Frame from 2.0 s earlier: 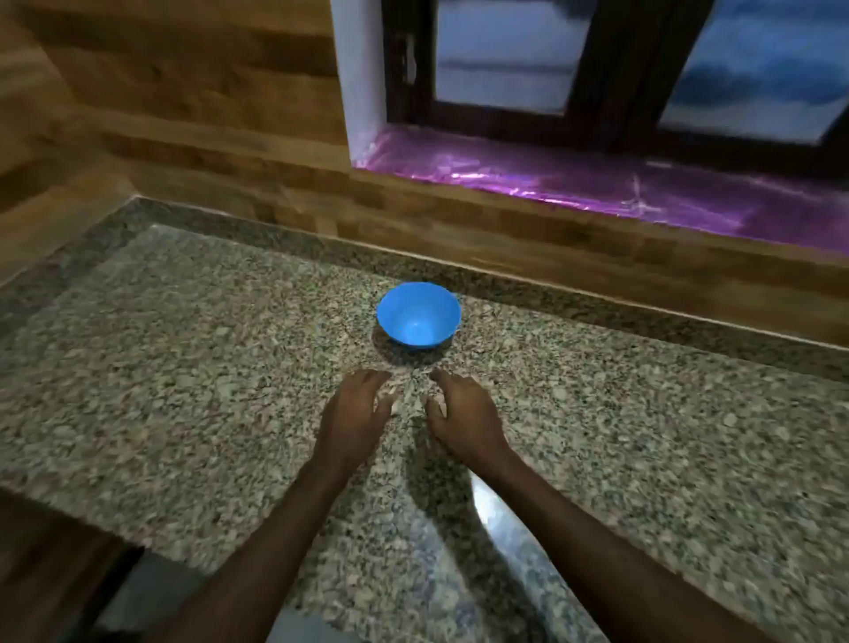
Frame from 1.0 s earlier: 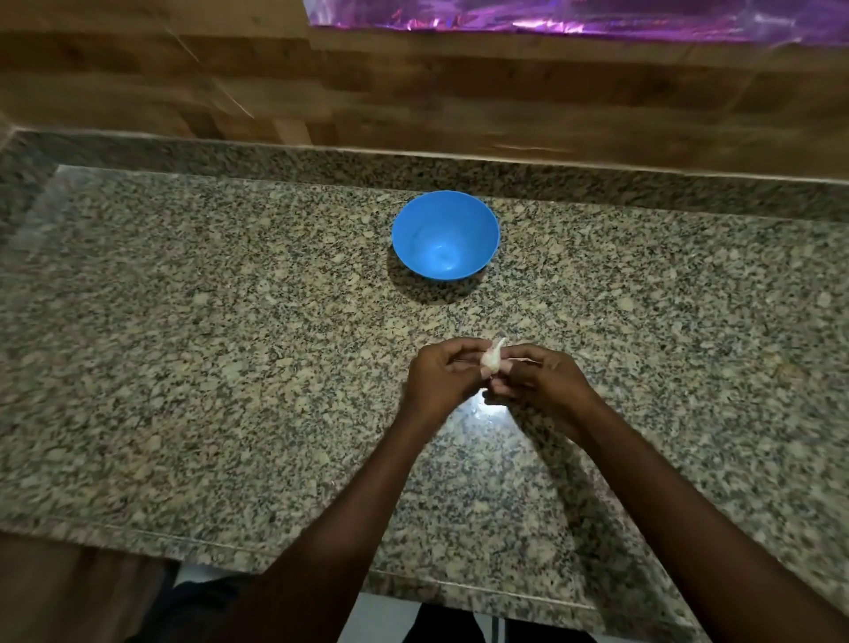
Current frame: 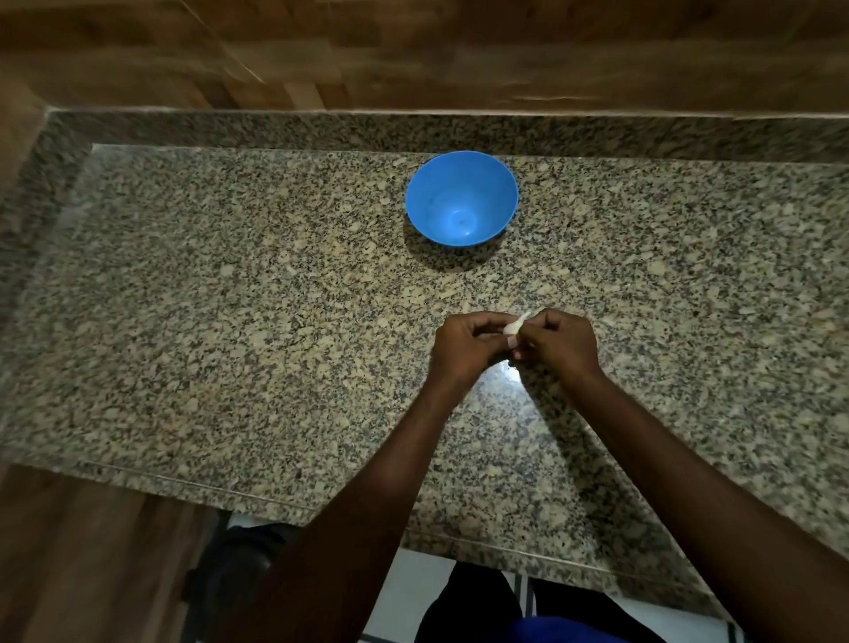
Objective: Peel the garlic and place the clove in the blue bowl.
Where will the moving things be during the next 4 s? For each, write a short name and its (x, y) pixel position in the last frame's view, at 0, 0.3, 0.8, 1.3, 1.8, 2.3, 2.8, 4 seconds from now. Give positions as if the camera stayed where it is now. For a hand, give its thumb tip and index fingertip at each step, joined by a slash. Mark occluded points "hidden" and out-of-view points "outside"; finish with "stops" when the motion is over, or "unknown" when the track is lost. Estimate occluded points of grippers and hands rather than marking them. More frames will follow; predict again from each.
white garlic bulb: (515, 326) (515, 328) (513, 327) (478, 309) stops
small garlic clove: hidden hidden hidden (535, 333) (542, 339) (550, 345) (557, 351) hidden
left hand: (514, 344)/(513, 325) (510, 348)/(511, 328) (508, 343)/(509, 327) (481, 316)/(478, 297) (508, 363)/(517, 343) (499, 356)/(502, 336) (544, 353)/(547, 359) (517, 356)/(521, 334)
right hand: (520, 337)/(522, 341) (520, 338)/(524, 344) (525, 341)/(528, 341) (532, 342)/(544, 346) (559, 355)/(567, 359) (544, 334)/(546, 327) (558, 362)/(565, 358) (561, 392)/(560, 379)

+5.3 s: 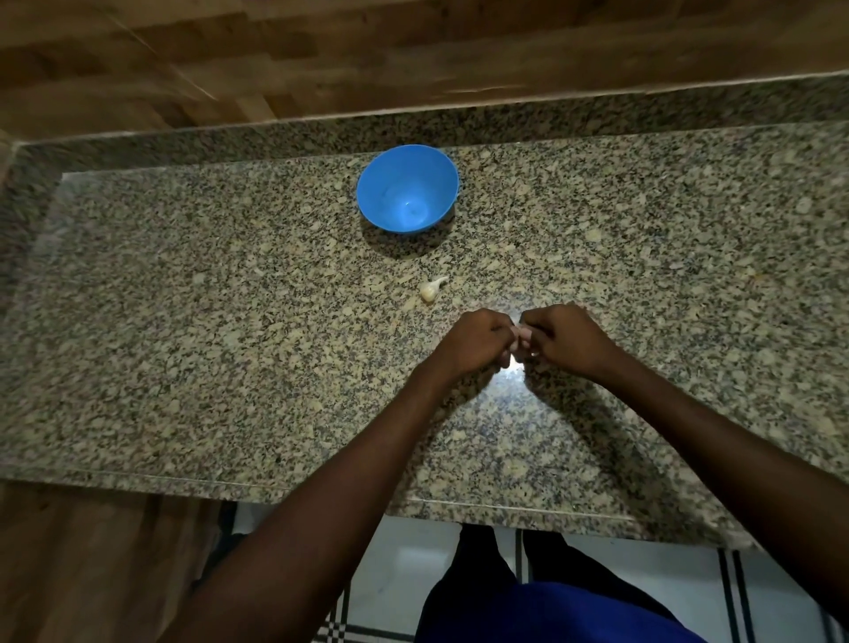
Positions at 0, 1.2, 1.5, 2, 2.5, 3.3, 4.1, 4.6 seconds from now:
left hand: (510, 332)/(510, 351) (501, 343)/(498, 336) (511, 337)/(514, 333) (516, 331)/(519, 330) (507, 331)/(508, 339) (506, 321)/(509, 320) (532, 323)/(530, 312) (527, 326)/(527, 318)
right hand: (526, 331)/(538, 345) (527, 335)/(524, 356) (526, 337)/(524, 355) (528, 334)/(523, 352) (527, 336)/(524, 359) (543, 351)/(530, 346) (536, 326)/(537, 333) (538, 335)/(531, 335)

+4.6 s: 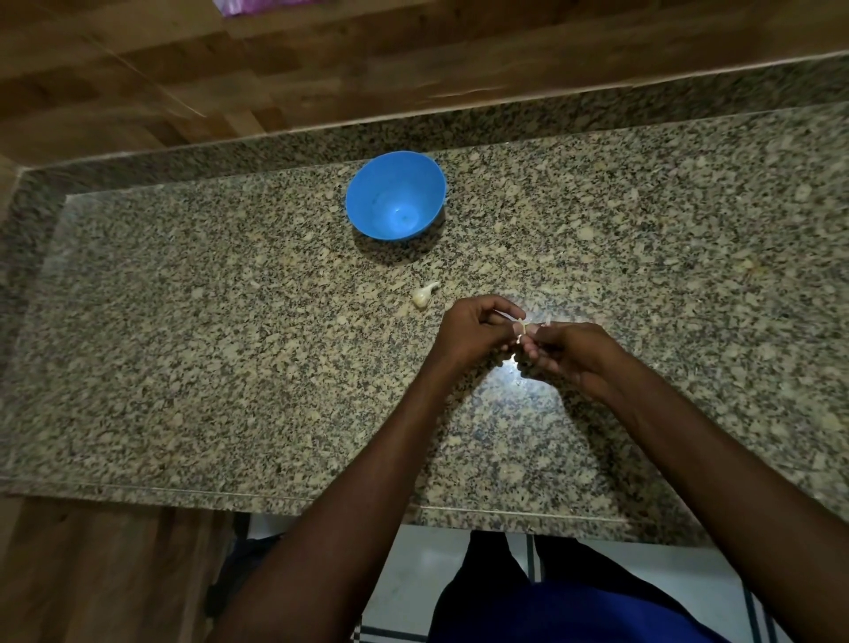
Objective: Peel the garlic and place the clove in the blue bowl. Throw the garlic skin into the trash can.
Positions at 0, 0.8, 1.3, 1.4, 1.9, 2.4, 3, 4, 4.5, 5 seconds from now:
small garlic clove: (520, 327) (494, 300) stops
papery garlic skin scraps: hidden (541, 348) (563, 339) (566, 340) (532, 369) (306, 506) outside hidden hidden hidden
left hand: (517, 330)/(517, 321) (482, 346)/(482, 328) (531, 371)/(533, 361) (525, 376)/(532, 377) (480, 392)/(482, 384) (268, 543)/(264, 536) outside outside (253, 636)/(262, 632) (247, 626)/(238, 634)
right hand: (530, 337)/(523, 338) (545, 347)/(536, 349) (556, 345)/(557, 361) (560, 351)/(566, 368) (530, 384)/(536, 390) (308, 524)/(310, 522) outside outside (269, 604)/(275, 594) (256, 612)/(267, 598)

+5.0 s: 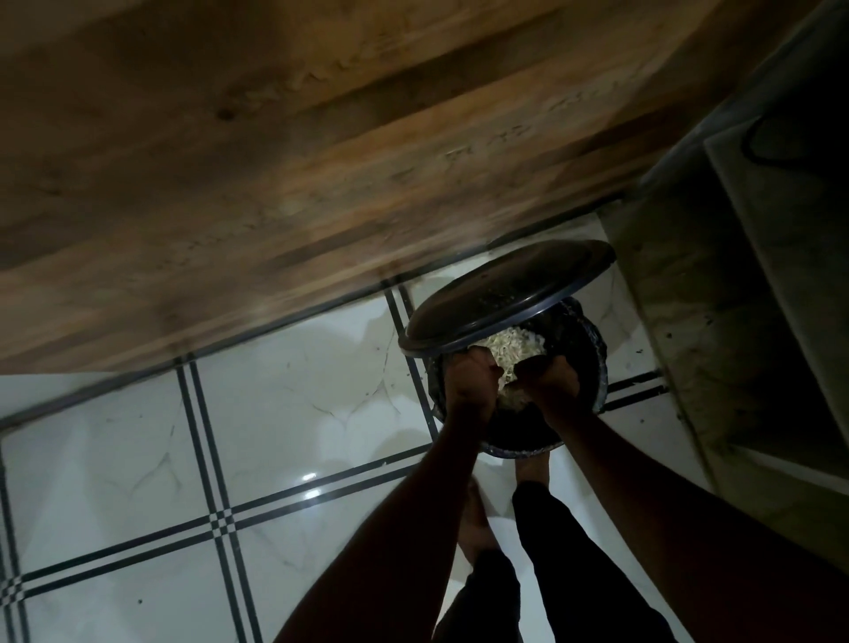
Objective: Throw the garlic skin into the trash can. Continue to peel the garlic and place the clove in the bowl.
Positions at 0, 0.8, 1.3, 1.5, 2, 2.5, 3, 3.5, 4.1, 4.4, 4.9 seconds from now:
black round trash can lid: (505, 296) (499, 306) (495, 316) (495, 318) (516, 344) stops
left hand: (490, 367)/(496, 370) (486, 383)/(492, 390) (501, 381)/(507, 382) (521, 381)/(517, 379) (588, 507)/(598, 517) unknown
right hand: (515, 374)/(528, 373) (523, 376)/(522, 381) (558, 362)/(533, 356) (563, 346)/(532, 349) (656, 473)/(657, 486) unknown

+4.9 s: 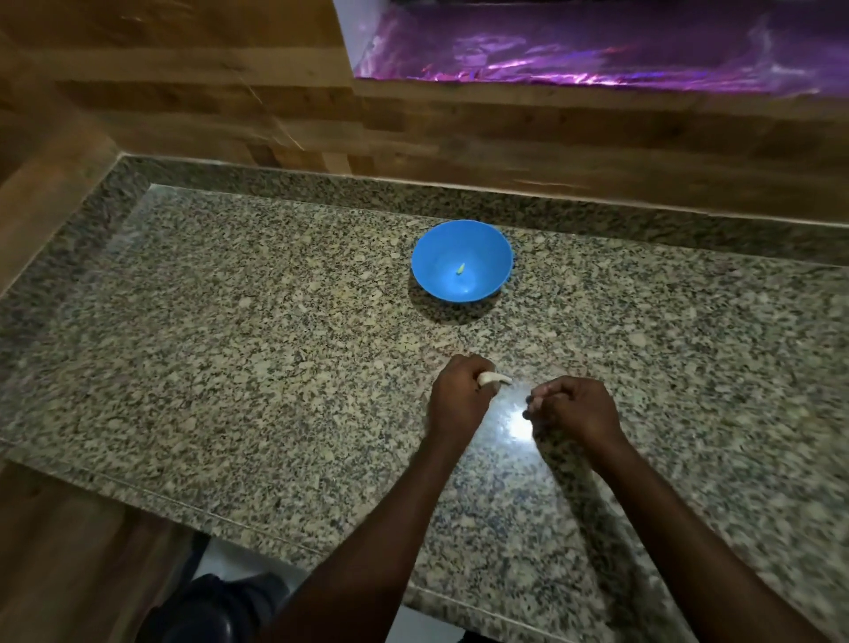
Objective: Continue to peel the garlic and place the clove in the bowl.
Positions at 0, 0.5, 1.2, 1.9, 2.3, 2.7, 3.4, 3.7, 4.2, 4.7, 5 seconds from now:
white garlic bulb: (490, 379) (535, 385) (541, 388) (561, 385) (557, 383) (548, 382) (555, 386) stops
small garlic clove: (460, 268) (460, 268) (460, 268) (460, 268) (460, 268) (460, 268) (460, 268) (532, 307) (557, 316) stops
small garlic clove: hidden hidden hidden hidden (582, 391) (598, 396) (600, 416) (597, 419) (593, 425) (589, 430) (605, 440)
blue plastic bowl: (462, 261) (462, 261) (462, 261) (462, 261) (462, 261) (462, 261) (468, 265) (534, 301) (555, 306) stops
left hand: (496, 384)/(493, 375) (532, 396)/(536, 383) (529, 389)/(539, 380) (565, 400)/(560, 385) (548, 394)/(557, 378) (547, 386)/(549, 372) (459, 310)/(441, 296) (505, 331)/(498, 334) (512, 389)/(511, 374) (572, 425)/(574, 435) (599, 435)/(600, 432)
right hand: (539, 406)/(534, 405) (543, 395)/(545, 394) (546, 401)/(546, 393) (570, 400)/(565, 393) (585, 402)/(574, 392) (589, 409)/(588, 408) (590, 428)/(583, 429) (607, 430)/(597, 430) (583, 409)/(600, 394) (602, 434)/(597, 436) (616, 444)/(620, 442)

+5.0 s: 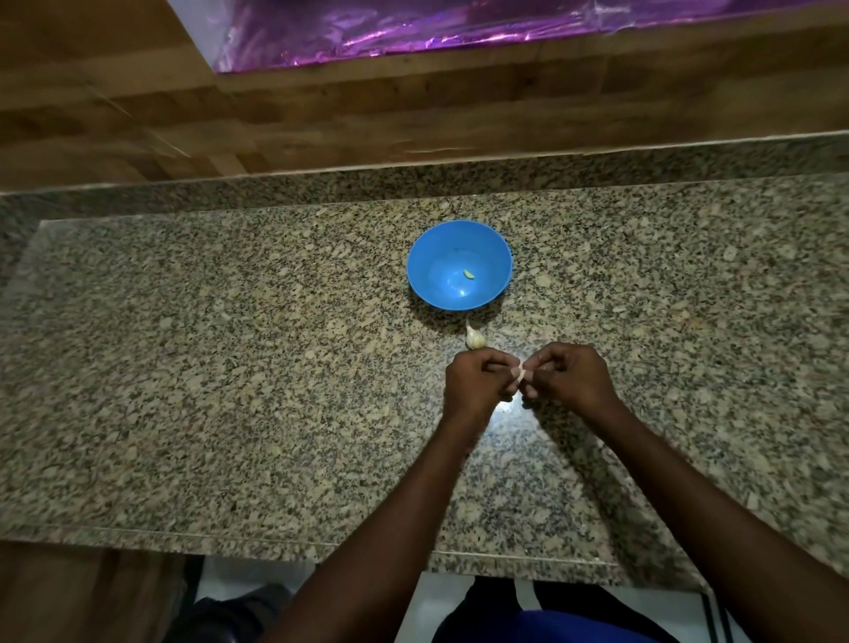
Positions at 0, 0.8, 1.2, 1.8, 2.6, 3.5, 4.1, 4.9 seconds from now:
small garlic clove: (520, 375) (528, 376) (531, 376) (541, 374) (546, 374) (538, 376) (555, 377) (555, 377)
left hand: (515, 372)/(515, 370) (477, 372)/(483, 363) (533, 374)/(532, 375) (530, 373)/(535, 374) (536, 376)/(543, 373) (532, 382)/(537, 376) (537, 382)/(538, 376) (546, 381)/(549, 377)
right hand: (530, 377)/(532, 374) (539, 403)/(538, 390) (544, 372)/(533, 375) (548, 377)/(559, 380) (558, 380)/(547, 392) (558, 396)/(557, 397) (564, 380)/(562, 380) (562, 384)/(563, 383)

